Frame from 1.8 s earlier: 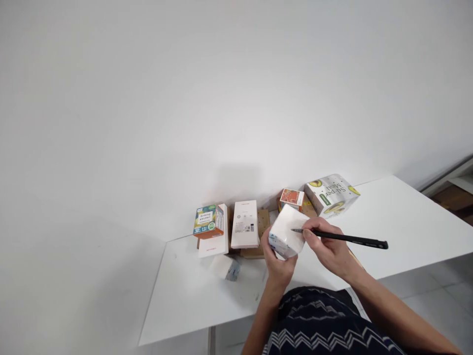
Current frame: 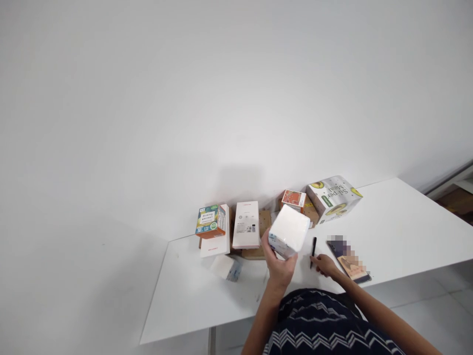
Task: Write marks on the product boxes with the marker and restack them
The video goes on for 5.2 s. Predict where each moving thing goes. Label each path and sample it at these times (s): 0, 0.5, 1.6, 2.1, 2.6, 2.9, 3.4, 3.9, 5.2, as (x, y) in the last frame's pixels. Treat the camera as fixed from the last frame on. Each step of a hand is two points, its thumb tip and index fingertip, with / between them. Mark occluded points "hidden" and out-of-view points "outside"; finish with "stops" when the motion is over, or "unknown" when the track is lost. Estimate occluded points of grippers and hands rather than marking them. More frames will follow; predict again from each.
white and blue tissue pack: (289, 232) (287, 230) hidden hidden hidden (287, 230) (279, 222) (293, 188) (296, 189)
smartphone with patterned case: (348, 259) (346, 257) (317, 262) (313, 260) (320, 254) (342, 242) (347, 257) (347, 258) (395, 256)
white avocado Super Meal box: (334, 198) (334, 198) (334, 198) (334, 198) (334, 198) (334, 198) (334, 198) (334, 198) (353, 193)
right hand: (310, 257)/(316, 265) (339, 255)/(347, 252) (318, 242)/(293, 248) (315, 239)/(297, 244) (324, 236)/(300, 235) (346, 232)/(331, 231) (339, 257)/(346, 250) (339, 251)/(343, 247) (365, 194)/(364, 200)

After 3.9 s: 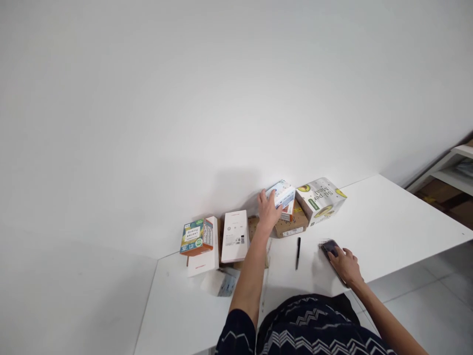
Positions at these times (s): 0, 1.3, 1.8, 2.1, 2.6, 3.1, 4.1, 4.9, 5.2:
smartphone with patterned case: (337, 260) (354, 262) stops
white avocado Super Meal box: (321, 200) (338, 195) (378, 201) (381, 201) (364, 238) (345, 255) (341, 261) (343, 299) (323, 286)
left hand: (280, 205)/(275, 191) (341, 214)/(324, 204) (370, 219)/(352, 201) (361, 221)/(341, 209) (339, 246)/(322, 231) unknown
right hand: (331, 253)/(335, 248) (349, 195)/(349, 200) (380, 218)/(374, 217) (380, 219)/(374, 215) (378, 236)/(364, 246) (380, 263)/(362, 266) (363, 242)/(340, 238) (357, 289)/(332, 274) (334, 264)/(319, 258)

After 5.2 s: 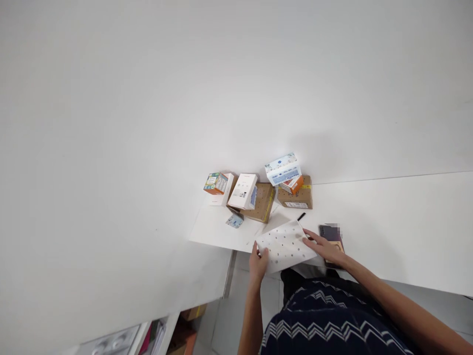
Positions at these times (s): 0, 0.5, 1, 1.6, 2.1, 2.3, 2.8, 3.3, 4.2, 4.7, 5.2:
black marker pen: (299, 219) hidden hidden (318, 214) (305, 219) (303, 222) (301, 218) (298, 218) (327, 213) (316, 206) (316, 206)
white avocado Super Meal box: (287, 248) (286, 242) (284, 241) (291, 238) stops
left hand: (267, 249)/(258, 243) (266, 245)/(261, 236) (302, 245)/(298, 234) (320, 248)/(307, 228) (318, 248)/(313, 240) (315, 248)/(313, 243) (313, 248)/(313, 246) (312, 247)/(312, 247) (313, 246)/(312, 244) stops
right hand: (304, 239)/(301, 231) (305, 224)/(299, 220) (306, 223)/(304, 224) (325, 218)/(320, 213) (295, 216)/(296, 216) (297, 217)/(295, 215) (295, 217)/(295, 219) (293, 218)/(294, 220) (320, 213)/(320, 217) (321, 243)/(327, 228) (319, 250)/(325, 232)

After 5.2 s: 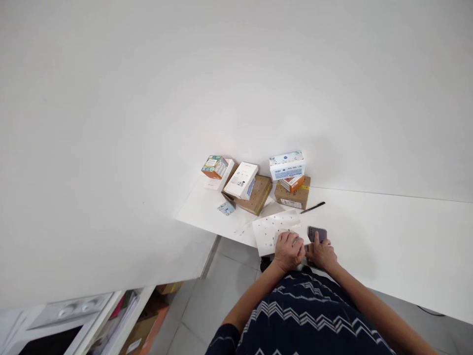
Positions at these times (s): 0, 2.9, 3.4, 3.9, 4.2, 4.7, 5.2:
smartphone with patterned case: (317, 247) (284, 236) (283, 234) (297, 232) (332, 234) (320, 245) (327, 247)
left hand: (302, 245)/(302, 242) (300, 222)/(293, 217) unknown
right hand: (304, 249)/(313, 234) (293, 223)/(279, 224) (293, 222)/(278, 223) (307, 220)/(290, 221) (330, 230)/(333, 224) (314, 237)/(317, 231) (320, 216)/(315, 215)

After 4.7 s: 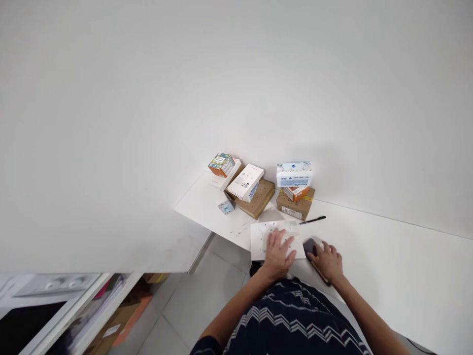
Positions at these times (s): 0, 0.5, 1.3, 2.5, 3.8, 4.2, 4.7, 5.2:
white and blue tissue pack: (294, 174) (294, 174) (294, 174) (293, 174) (276, 225) (280, 225) (268, 236) (288, 236)
black marker pen: (313, 220) (313, 228) (406, 273) (377, 273) (303, 237) (302, 261) (308, 255) (313, 249)
smartphone with patterned case: (318, 260) (331, 266) stops
white avocado Super Meal box: (277, 241) (278, 240) (354, 242) (344, 209) stops
left hand: (293, 252)/(293, 238) (251, 242)/(249, 241) (320, 246)/(307, 229) (289, 184)/(281, 167) (255, 217)/(253, 209) (258, 229)/(264, 210) (261, 247)/(269, 229) (266, 234)/(267, 219)
right hand: (311, 251)/(315, 245) (320, 229)/(314, 228) (394, 262)/(387, 269) (362, 258)/(359, 257) (290, 228)/(289, 222) (297, 229)/(288, 241) (284, 238)/(282, 250) (301, 228)/(302, 231)

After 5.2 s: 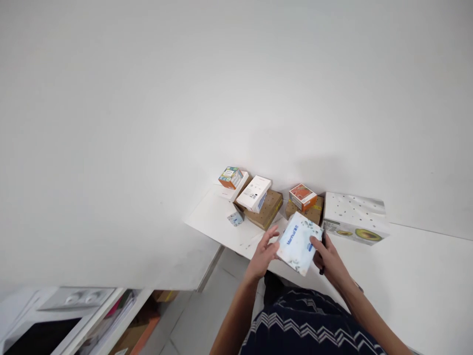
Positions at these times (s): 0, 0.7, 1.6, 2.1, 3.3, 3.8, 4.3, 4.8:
white and blue tissue pack: (299, 244) (304, 254) (285, 231) (302, 232) (294, 246) (282, 233) (297, 242) (306, 251)
black marker pen: (323, 251) hidden (315, 251) (327, 247) (322, 266) (321, 255) (387, 253) (340, 250)
left hand: (277, 242)/(277, 228) (281, 267)/(282, 231) (272, 226)/(274, 218) (286, 240)/(286, 227) (290, 266)/(281, 222) (275, 232)/(279, 225) (294, 244)/(281, 221) (301, 251)/(284, 225)
right hand: (312, 235)/(313, 239) (313, 242)/(307, 253) (303, 259)/(301, 235) (309, 244)/(315, 230) (314, 241)/(313, 255) (313, 245)/(310, 230) (359, 239)/(342, 236) (312, 241)/(307, 238)

